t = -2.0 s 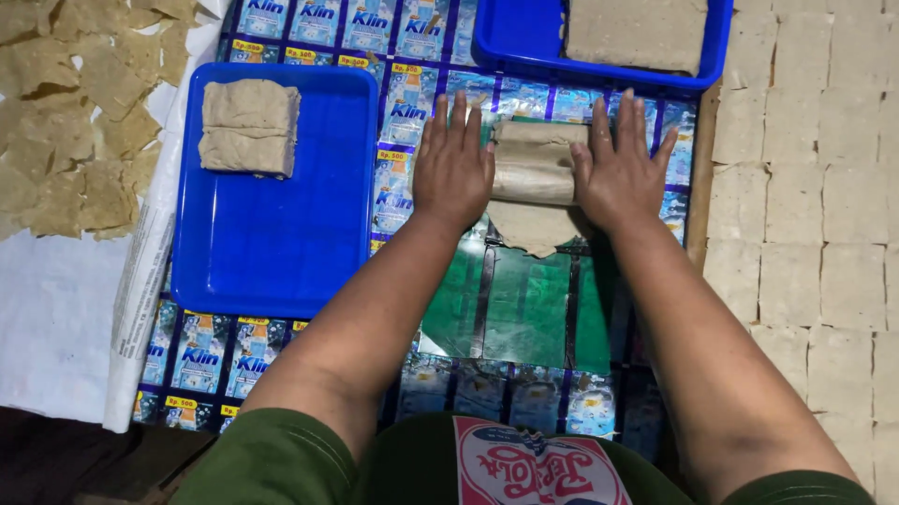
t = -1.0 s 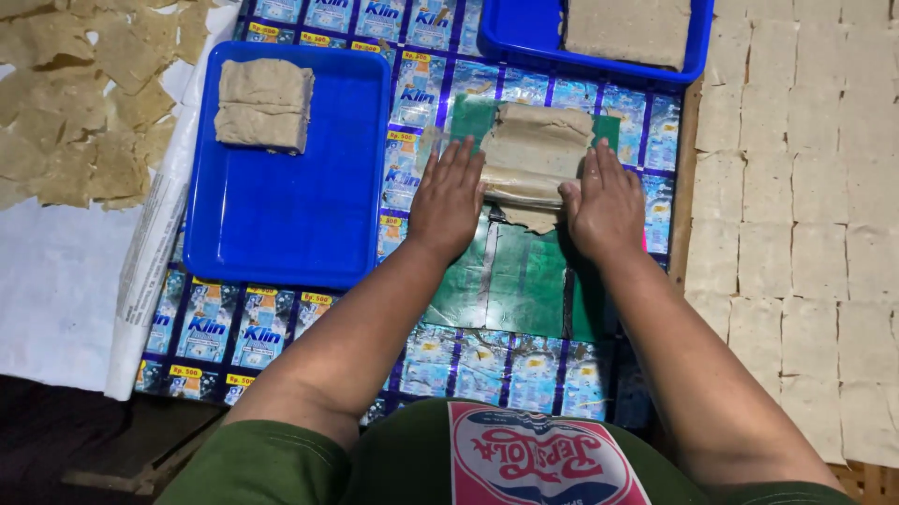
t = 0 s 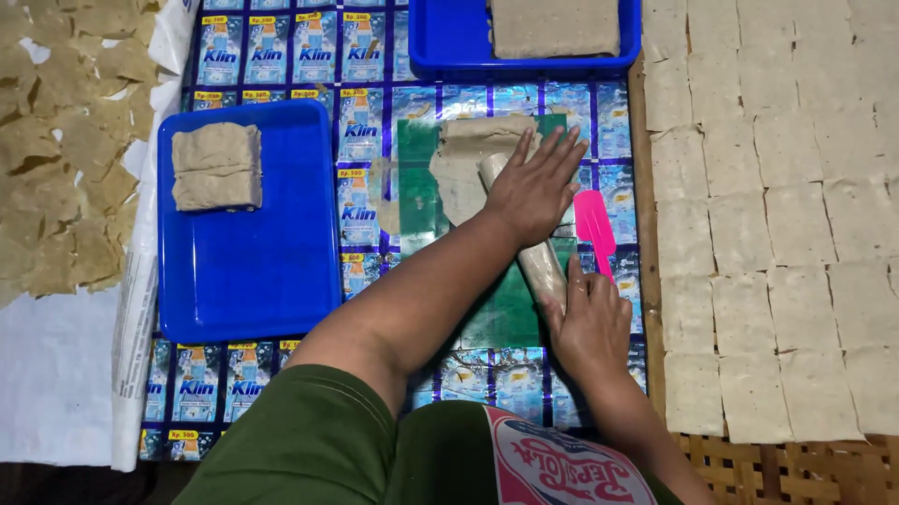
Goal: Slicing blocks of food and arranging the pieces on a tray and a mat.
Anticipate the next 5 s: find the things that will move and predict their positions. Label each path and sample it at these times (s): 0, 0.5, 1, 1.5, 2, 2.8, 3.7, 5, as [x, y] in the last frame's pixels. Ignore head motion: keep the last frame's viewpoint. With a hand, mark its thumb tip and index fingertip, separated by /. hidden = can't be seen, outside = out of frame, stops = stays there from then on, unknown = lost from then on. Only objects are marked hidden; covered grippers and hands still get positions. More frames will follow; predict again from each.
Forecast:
plastic-wrapped rolling pin: [531, 247] [487, 201] [491, 198] [493, 185] [492, 212] [487, 175] [492, 180] [409, 191]
pink plastic spatula: [598, 238] [598, 238] [598, 238] [598, 238] [598, 238] [598, 238] [598, 238] [567, 254]
rolled dough sheet: [475, 173] [494, 172] [493, 165] [493, 158] [498, 161] [496, 155] [500, 156] [508, 167]
left hand: [575, 188]/[585, 143] [467, 155]/[452, 98] [440, 162]/[432, 112] [446, 141]/[436, 100] [455, 198]/[446, 161] [450, 177]/[434, 138] [454, 194]/[445, 151] [432, 265]/[413, 218]
right hand: [543, 298]/[575, 258] [532, 226]/[521, 183] [524, 157]/[533, 114] [521, 134]/[526, 92] [528, 198]/[548, 153] [524, 164]/[553, 117] [530, 181]/[551, 133] [567, 256]/[586, 247]

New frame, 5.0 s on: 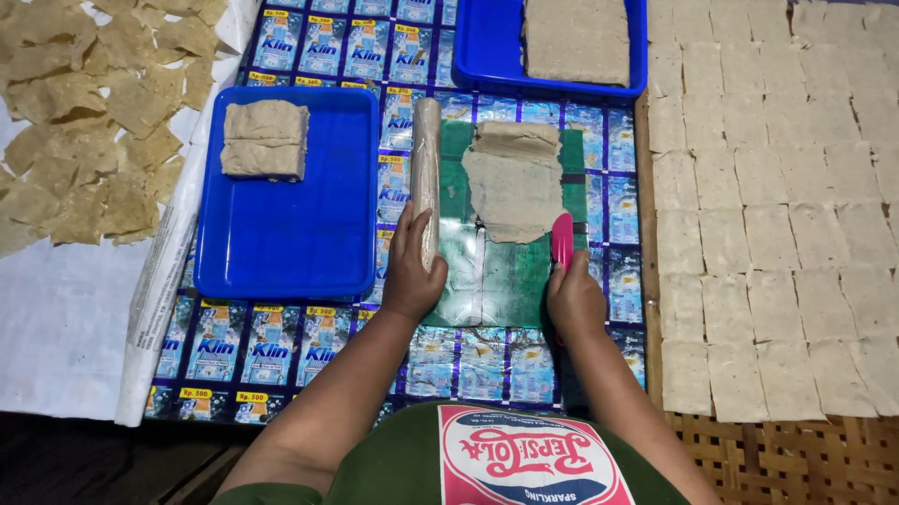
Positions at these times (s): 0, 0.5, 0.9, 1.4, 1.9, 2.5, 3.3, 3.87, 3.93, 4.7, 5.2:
pink plastic spatula: [563, 255] [556, 242] [556, 222] [554, 189] [488, 247] [486, 219] [581, 181] [606, 185] [605, 184] [566, 176] [528, 171]
right hand: [558, 265]/[576, 259] [552, 254]/[570, 242] [551, 232]/[572, 217] [552, 200]/[574, 185] [488, 259]/[500, 255] [484, 233]/[501, 228] [592, 177]/[588, 171] [608, 190]/[609, 189] [607, 186]/[608, 185] [563, 180]/[562, 176] [523, 177]/[525, 173]

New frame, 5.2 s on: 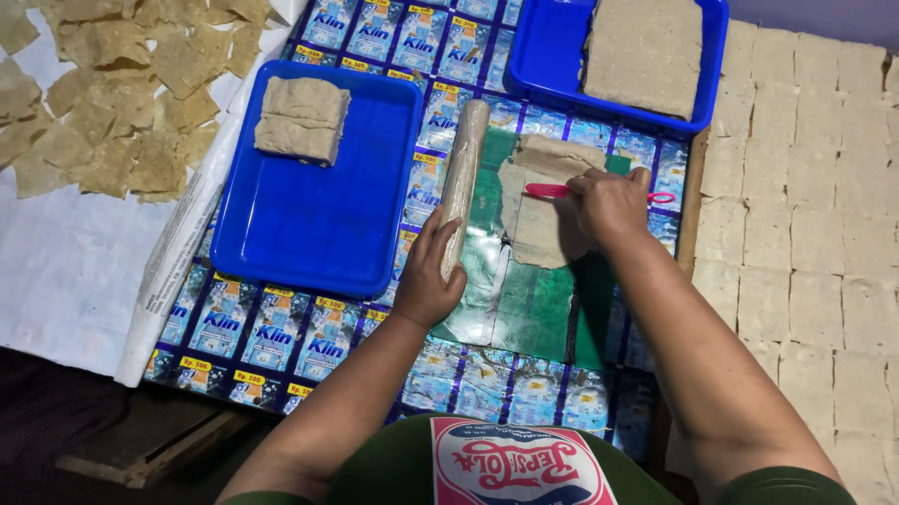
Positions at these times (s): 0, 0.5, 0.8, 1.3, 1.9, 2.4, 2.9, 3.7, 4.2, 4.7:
pink plastic spatula: [576, 192] [617, 233] [638, 259] [615, 252] [563, 240] [618, 244] [601, 254] [574, 279] [504, 303] [611, 285]
crumpled dough strip: hidden hidden hidden hidden hidden [538, 258] [537, 257] [530, 262] [485, 273] [507, 279]
right hand: [569, 196]/[572, 192] [618, 238]/[616, 232] [643, 265]/[636, 259] [617, 260]/[612, 250] [556, 243]/[559, 237] [615, 247]/[621, 241] [596, 255]/[607, 254] [573, 282]/[583, 282] [512, 316]/[506, 287] [606, 289]/[599, 271]

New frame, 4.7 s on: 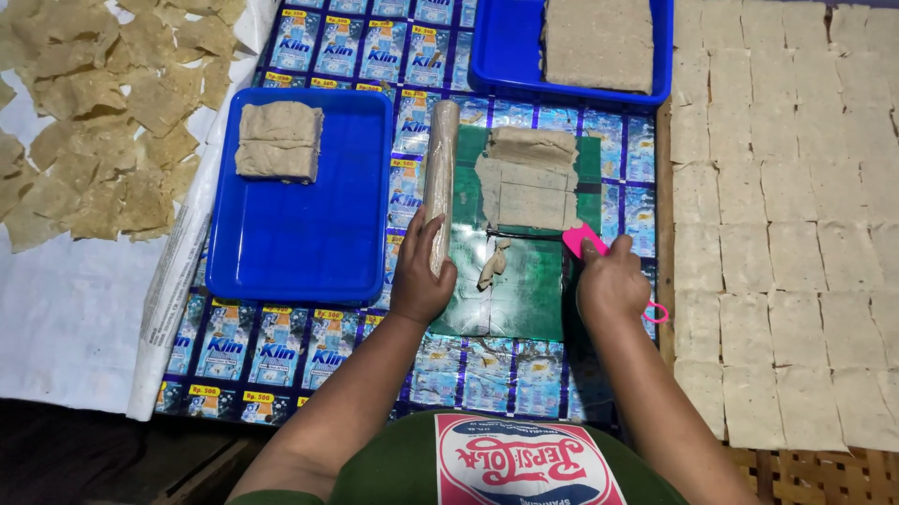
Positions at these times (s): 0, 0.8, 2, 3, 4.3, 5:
pink plastic spatula: [598, 258] [614, 237] [590, 260] [619, 229] stops
thin rectangular dough slice: [532, 205] [532, 205] [516, 202] [677, 298] outside outside
small dough scrap: [572, 212] [631, 151] stops
left hand: [446, 262]/[441, 218] [449, 263]/[443, 219] [512, 189]/[507, 187] [623, 275]/[638, 293] [749, 366]/[753, 369] [750, 366]/[753, 368]
right hand: [594, 262]/[586, 247] [614, 226]/[619, 232] [587, 261]/[603, 258] [739, 300]/[704, 289] outside outside

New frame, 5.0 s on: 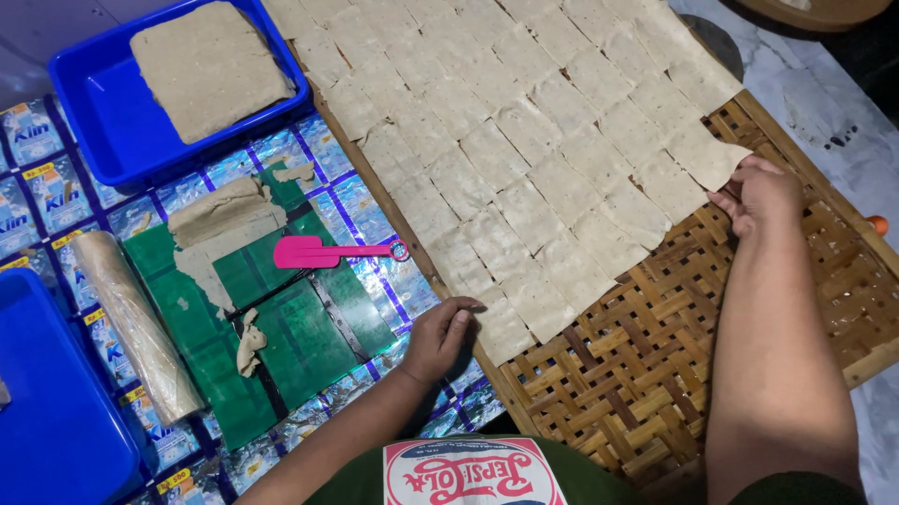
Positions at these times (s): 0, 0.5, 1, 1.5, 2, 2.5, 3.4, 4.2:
pink plastic spatula: [334, 252] [334, 252] [352, 254] [313, 289] [317, 268] [282, 281] [304, 214] [259, 221]
rolled dough sheet: [223, 226] [223, 226] [223, 226] [223, 226] [223, 226] [227, 234] [242, 224] [230, 239]
crumpled dough strip: [250, 344] [250, 344] [250, 344] [266, 292] [251, 268] [260, 264] hidden hidden
left hand: [465, 311]/[477, 306] [471, 311]/[480, 305] [329, 352]/[323, 340] [239, 396]/[204, 366] [246, 385]/[213, 360] [244, 381]/[214, 355] [246, 377]/[215, 353] [235, 375]/[206, 349]
right hand: [738, 171]/[738, 159] [626, 192]/[621, 190] [374, 264]/[345, 250] [326, 309]/[308, 299] [329, 261]/[295, 273] [291, 284]/[254, 283] [287, 224]/[300, 216] [256, 230]/[230, 217]

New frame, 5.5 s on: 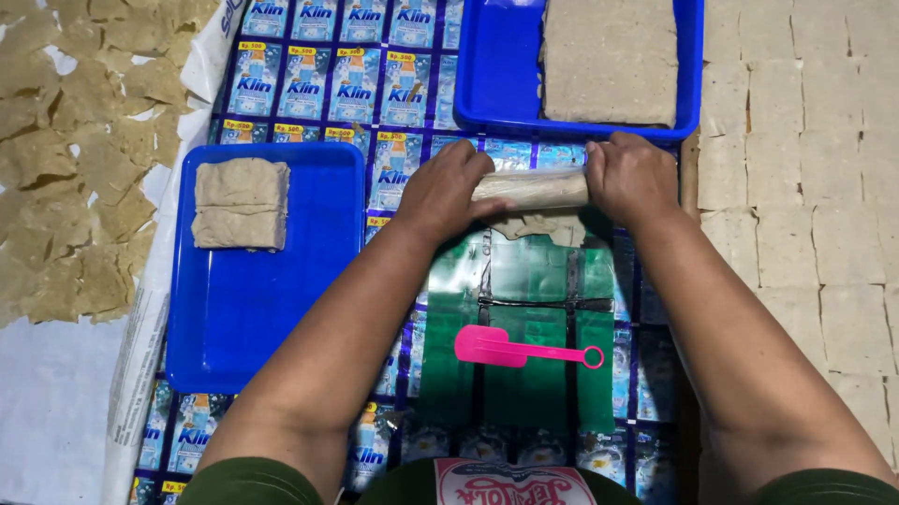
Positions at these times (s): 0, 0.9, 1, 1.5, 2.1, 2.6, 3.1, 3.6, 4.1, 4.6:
plastic-wrapped rolling pin: [531, 191] [531, 212] [532, 213] [525, 235] [529, 289] [580, 295] [523, 217] [518, 244] [518, 233] [516, 219]
rolled dough sheet: [538, 222] [531, 232] [531, 203] [526, 210] [553, 227] [533, 224] [521, 210] [523, 211] [520, 205] [517, 240]
left hand: [507, 200]/[487, 171] [477, 174]/[471, 167] [470, 181]/[465, 153] [472, 223]/[461, 186] [514, 252]/[530, 203] [559, 245]/[566, 196] [470, 184]/[463, 120] [469, 235]/[460, 191] [468, 217]/[458, 177] [456, 173]/[439, 117]
right hand: [589, 145]/[599, 160] [587, 179]/[591, 182] [591, 184]/[591, 160] [578, 219]/[588, 175] [554, 369]/[576, 321] [617, 353]/[643, 309] [565, 171]/[580, 129] [563, 226]/[583, 178] [562, 209]/[580, 164] [544, 164]/[568, 109]

